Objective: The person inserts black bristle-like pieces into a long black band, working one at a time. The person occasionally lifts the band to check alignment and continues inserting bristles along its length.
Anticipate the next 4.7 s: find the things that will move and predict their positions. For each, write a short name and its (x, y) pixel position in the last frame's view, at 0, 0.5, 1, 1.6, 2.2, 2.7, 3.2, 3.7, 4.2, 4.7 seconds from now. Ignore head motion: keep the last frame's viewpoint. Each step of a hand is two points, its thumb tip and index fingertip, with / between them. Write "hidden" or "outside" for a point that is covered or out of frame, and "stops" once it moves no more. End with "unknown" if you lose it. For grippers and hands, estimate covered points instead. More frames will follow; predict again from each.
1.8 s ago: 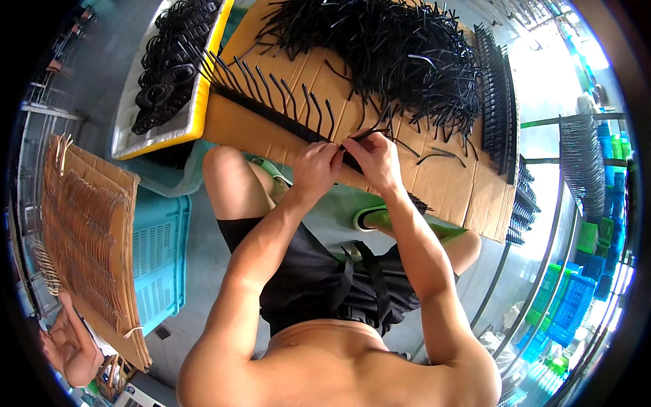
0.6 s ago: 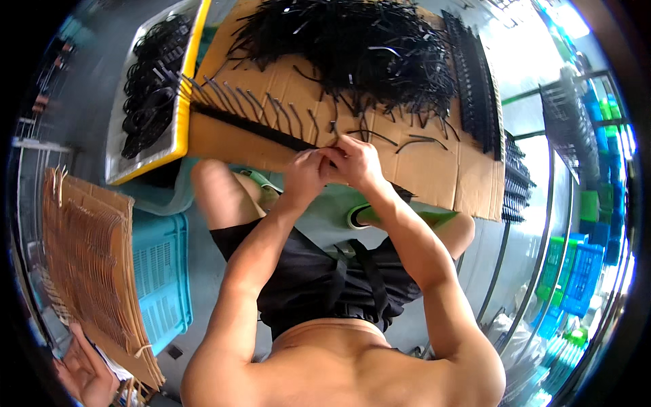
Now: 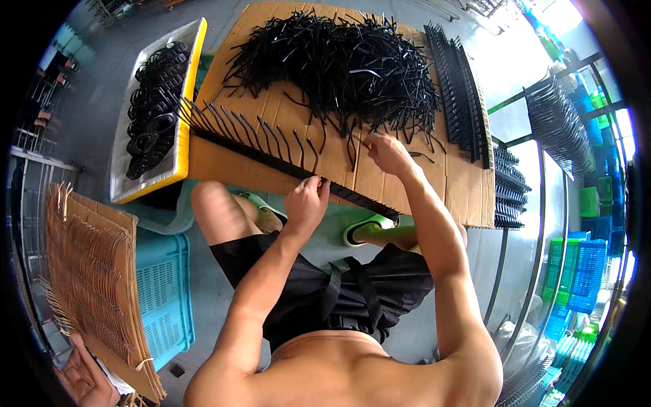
curved black plastic piece: (363, 143) (341, 135) (342, 151) (360, 156) (334, 167) stops
curved black plastic piece: (398, 157) (398, 157) (398, 157) (398, 157) (394, 160) (407, 152) (410, 172) (361, 176) (346, 176) (343, 172)
curved black plastic piece: (420, 155) (420, 155) (420, 155) (420, 155) (413, 149) (407, 144) (410, 160) (367, 165) (355, 186) (379, 168)
left hand: (327, 182)/(320, 181) (326, 179)/(320, 182) (323, 183)/(320, 183) (334, 185)/(329, 186) (336, 191)/(333, 188) (341, 191)/(335, 189) (344, 189)/(336, 186) (341, 189)/(339, 188) (339, 192)/(337, 187) (350, 194)/(346, 192)
right hand: (374, 150)/(366, 143) (357, 135)/(357, 132) (329, 175)/(334, 171) (343, 173)/(344, 170) (400, 153)/(398, 150) (404, 151)/(406, 150) (399, 170)/(398, 171) (352, 185)/(351, 181) (345, 189)/(348, 185) (356, 181)/(362, 182)

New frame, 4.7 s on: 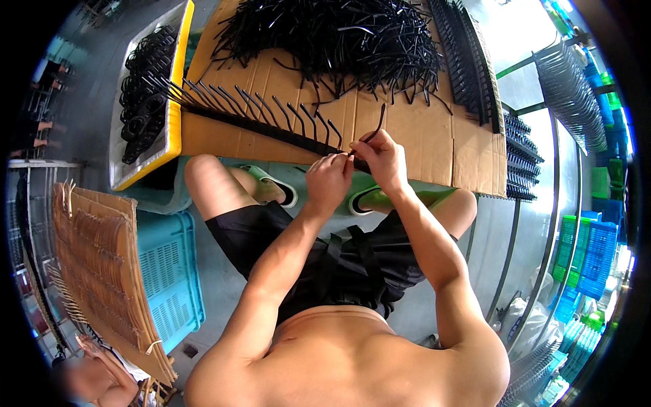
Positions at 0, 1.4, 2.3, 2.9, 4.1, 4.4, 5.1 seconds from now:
curved black plastic piece: (313, 123) (325, 133) (310, 128) stops
curved black plastic piece: (327, 128) (339, 137) (323, 132) stops
curved black plastic piece: (339, 134) (349, 143) (335, 138) stops
curved black plastic piece: (377, 128) (363, 147) (350, 142) stops
curved black plastic piece: hidden hidden (389, 139) (385, 145) (363, 144) stops
left hand: (350, 158)/(345, 156) (367, 170)/(359, 166) (358, 167)/(355, 168) (357, 169)/(355, 166) (356, 169)/(350, 165) (370, 169)/(364, 168) (370, 170)/(363, 172)
right hand: (355, 144)/(362, 145) (330, 88)/(333, 88) (367, 159)/(371, 155) (365, 160)/(366, 157) (371, 157)/(371, 157) (379, 160)/(385, 160) (368, 102)/(357, 93)

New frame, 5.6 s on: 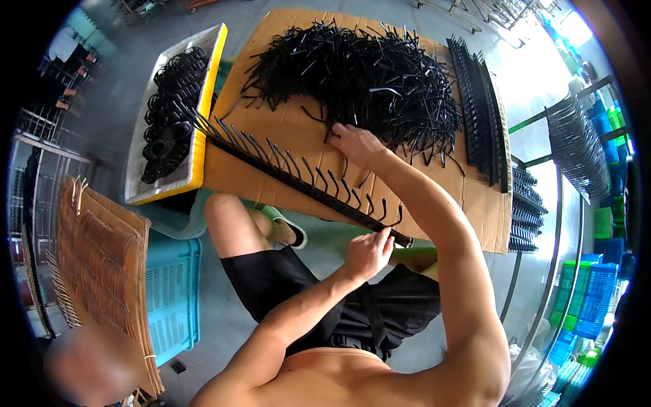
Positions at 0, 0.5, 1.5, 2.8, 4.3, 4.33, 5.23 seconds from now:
curved black plastic piece: (336, 185) (342, 187) (324, 183) (324, 180) (329, 167) (329, 166) hidden
curved black plastic piece: (348, 191) (354, 194) (335, 188) (335, 186) (341, 171) (341, 170) hidden
curved black plastic piece: (358, 199) (364, 202) (346, 195) (345, 192) (352, 174) (351, 175) hidden
curved black plastic piece: (371, 205) (378, 207) (358, 199) (357, 196) (364, 178) (363, 178) hidden
curved black plastic piece: (384, 209) (391, 210) (370, 203) (370, 200) (376, 181) (376, 182) (371, 186)
curved black plastic piece: (400, 215) (405, 217) (386, 209) (387, 206) (393, 186) (392, 188) (386, 190)
curved black plastic piece: hidden hidden (434, 174) (399, 213) (404, 192) (404, 193) (398, 196)
curved black plastic piece: hidden hidden (440, 175) (437, 214) (417, 198) (416, 199) (410, 201)
curved black plastic piece: hidden hidden (443, 173) (441, 212) (452, 200) (452, 201) (424, 206)
left hand: (391, 238)/(389, 229) (394, 237)/(390, 232) (388, 233)/(383, 228) (392, 237)/(388, 236) (404, 220)/(397, 220) (404, 222)/(397, 221) (404, 231)/(399, 228)
right hand: (344, 147)/(338, 141) (331, 121)/(338, 118) (419, 182)/(422, 187) (408, 228)/(410, 223) (426, 211)/(426, 207) (426, 211)/(425, 209) (405, 226)/(412, 219)

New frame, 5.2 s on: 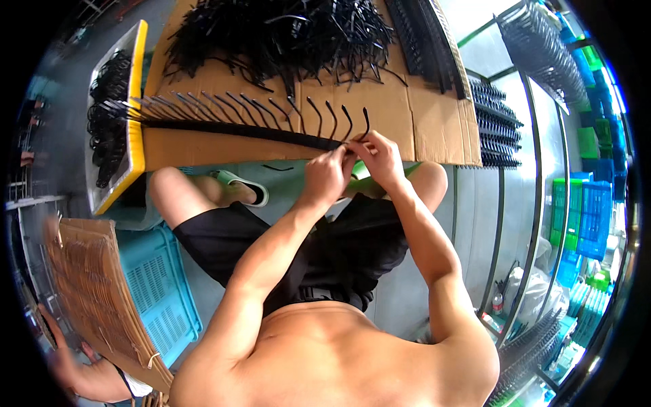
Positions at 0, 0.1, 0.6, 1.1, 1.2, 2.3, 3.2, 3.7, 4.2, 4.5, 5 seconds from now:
long black toothed band: (251, 131) (251, 131) (321, 127) (325, 127) (343, 132) (544, 112) hidden hidden hidden hidden hidden
long black toothed band: hidden hidden hidden hidden hidden (392, 25) (381, 65) (311, 142) (313, 139) (307, 141) (305, 138)
left hand: (350, 155)/(344, 153) (320, 162)/(317, 156) (199, 149)/(191, 129) (206, 151)/(205, 146) (215, 156)/(213, 147) (396, 84)/(386, 66) (349, 163)/(351, 143) (191, 157)/(196, 152) (199, 144)/(199, 138) stops
right hand: (351, 150)/(357, 140) (355, 154)/(357, 144) (398, 151)/(403, 149) (294, 131)/(289, 127) (305, 139)/(306, 125) (530, 104)/(527, 103) (420, 44)/(394, 47) (291, 151)/(289, 158) (283, 102)/(276, 95) (255, 77)/(284, 56) (228, 83)/(245, 68)

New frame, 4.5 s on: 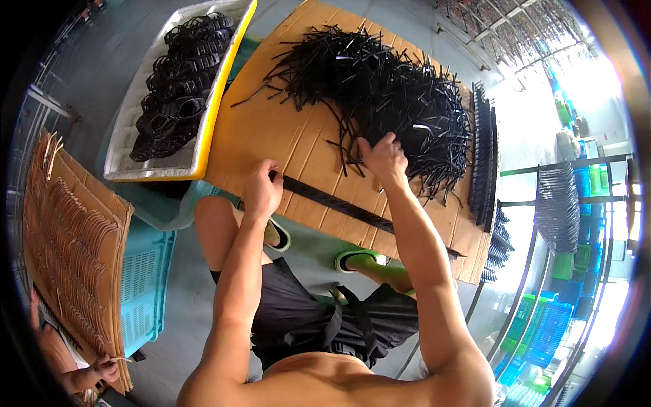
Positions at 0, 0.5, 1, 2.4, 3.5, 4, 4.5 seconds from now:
long black toothed band: (364, 216) (367, 215) (367, 216) (365, 208) (369, 207) (353, 201) (353, 202)
curved black plastic piece: hidden hidden hidden (307, 142) (294, 134) (273, 127) (276, 126)
curved black plastic piece: hidden hidden hidden (312, 138) (320, 144) (285, 135) (290, 132)
left hand: (277, 171)/(276, 165) (284, 175)/(284, 171) (282, 179)/(282, 173) (284, 164)/(282, 162) (295, 167)/(292, 166) (280, 162)/(276, 165) (289, 163)/(284, 160)
right hand: (359, 142)/(390, 137) (337, 134)/(353, 126) (343, 148)/(356, 142) (292, 151)/(295, 148) (300, 152)/(305, 154) (317, 128)/(309, 121) (313, 106)/(318, 101)

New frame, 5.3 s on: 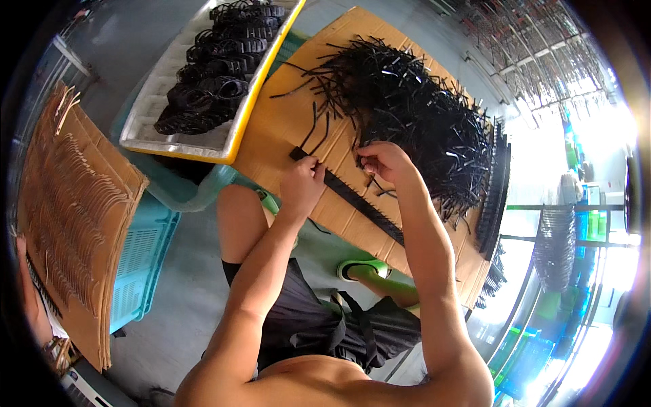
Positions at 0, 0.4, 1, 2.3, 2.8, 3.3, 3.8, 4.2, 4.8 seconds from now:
curved black plastic piece: (313, 124) (311, 123) (310, 123) (309, 121) (310, 122) (308, 119) (307, 120) (305, 119) (301, 119)
curved black plastic piece: (327, 133) (324, 131) (323, 132) (321, 129) (324, 129) (321, 127) (319, 127) (317, 126) (313, 127)
curved black plastic piece: hidden (357, 139) (345, 149) (333, 137) (335, 136) (332, 134) (329, 134) (327, 135) (322, 133)
curved black plastic piece: hidden hidden (351, 147) (353, 154) (353, 155) (346, 144) (343, 145) (342, 144) (337, 142)
curved black plastic piece: hidden hidden hidden (359, 157) (359, 157) (362, 157) (366, 156) (360, 158) (347, 149)
left hand: (322, 165)/(317, 162) (319, 165)/(314, 161) (317, 165)/(316, 164) (327, 172)/(325, 169) (327, 173)/(325, 171) (327, 176)/(324, 170) (336, 178)/(331, 173) stops
right hand: (358, 150)/(357, 153) (344, 146)/(344, 149) (331, 157)/(333, 152) (339, 164)/(341, 160) (340, 163)/(341, 160) (330, 165)/(340, 167) (356, 158)/(354, 159) (352, 162)/(350, 161) (334, 164)/(344, 161)

